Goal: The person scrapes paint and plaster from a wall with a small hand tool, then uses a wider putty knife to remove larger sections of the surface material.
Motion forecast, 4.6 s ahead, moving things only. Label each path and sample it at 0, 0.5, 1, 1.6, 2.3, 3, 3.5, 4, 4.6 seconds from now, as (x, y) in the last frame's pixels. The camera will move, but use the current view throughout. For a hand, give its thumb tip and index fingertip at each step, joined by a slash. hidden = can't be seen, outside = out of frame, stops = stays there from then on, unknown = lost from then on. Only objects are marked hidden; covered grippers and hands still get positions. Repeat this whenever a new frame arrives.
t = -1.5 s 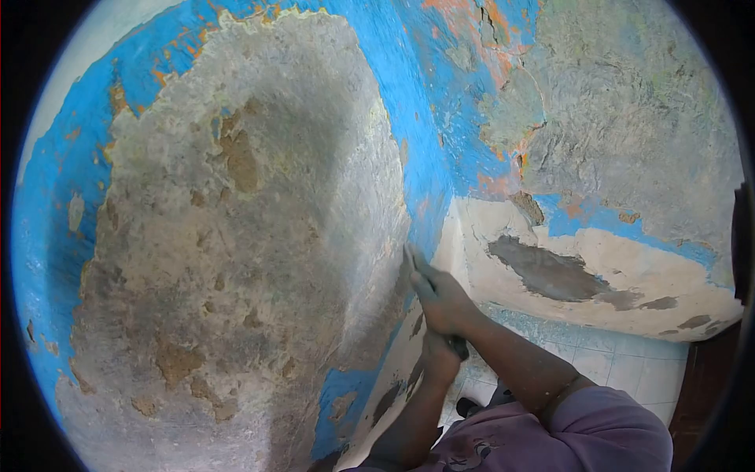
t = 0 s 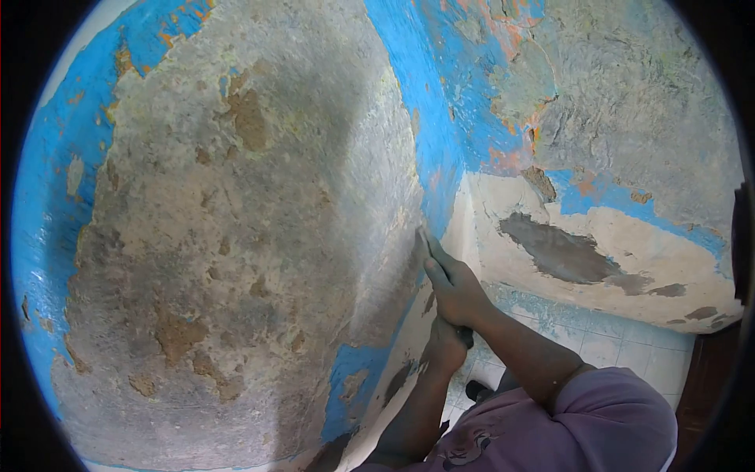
metal putty knife with dark handle: (426, 244) (430, 234) (430, 236) (428, 234) (430, 224) (434, 338) (415, 372) (393, 350) (388, 383)
left hand: (462, 321)/(455, 311) (470, 313)/(460, 298) (463, 303)/(463, 299) (478, 305)/(473, 292) (471, 301)/(458, 284) (447, 365)/(452, 357) (414, 392)/(444, 390) (419, 381)/(448, 383) (422, 411)/(441, 408)
right hand: (428, 264)/(426, 236) (431, 249)/(432, 220) (429, 251)/(428, 224) (431, 248)/(428, 216) (429, 237)/(431, 206) (435, 347)/(430, 340) (405, 366)/(400, 375) (388, 356)/(393, 367) (381, 390)/(391, 401)

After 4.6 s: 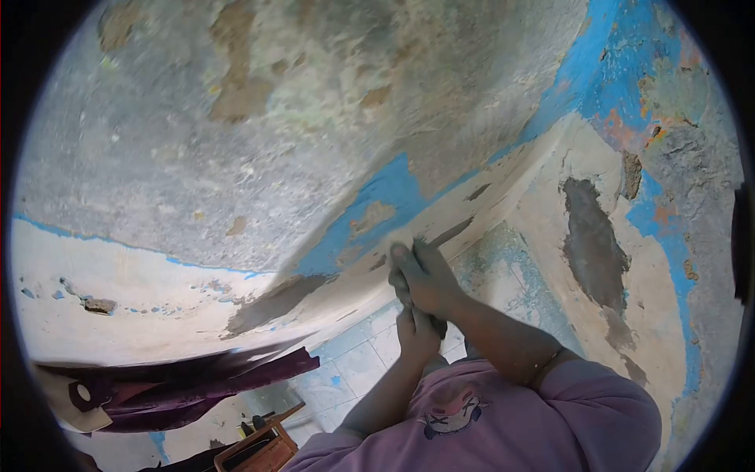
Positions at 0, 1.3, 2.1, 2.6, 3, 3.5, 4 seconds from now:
metal putty knife with dark handle: (402, 244) (387, 213) (395, 227) (392, 217) (390, 223) (388, 208) (382, 212)
left hand: (415, 297)/(434, 306) (406, 282)/(428, 300) (417, 295)/(430, 309) (411, 288)/(429, 301) (411, 290)/(425, 308) (414, 291)/(426, 297) (402, 293)/(410, 298)
right hand: (396, 246)/(396, 266) (375, 221)/(375, 242) (378, 223)/(386, 246) (381, 228)/(387, 252) (378, 229)/(388, 254) (376, 216)/(381, 247) (375, 218)/(376, 248)

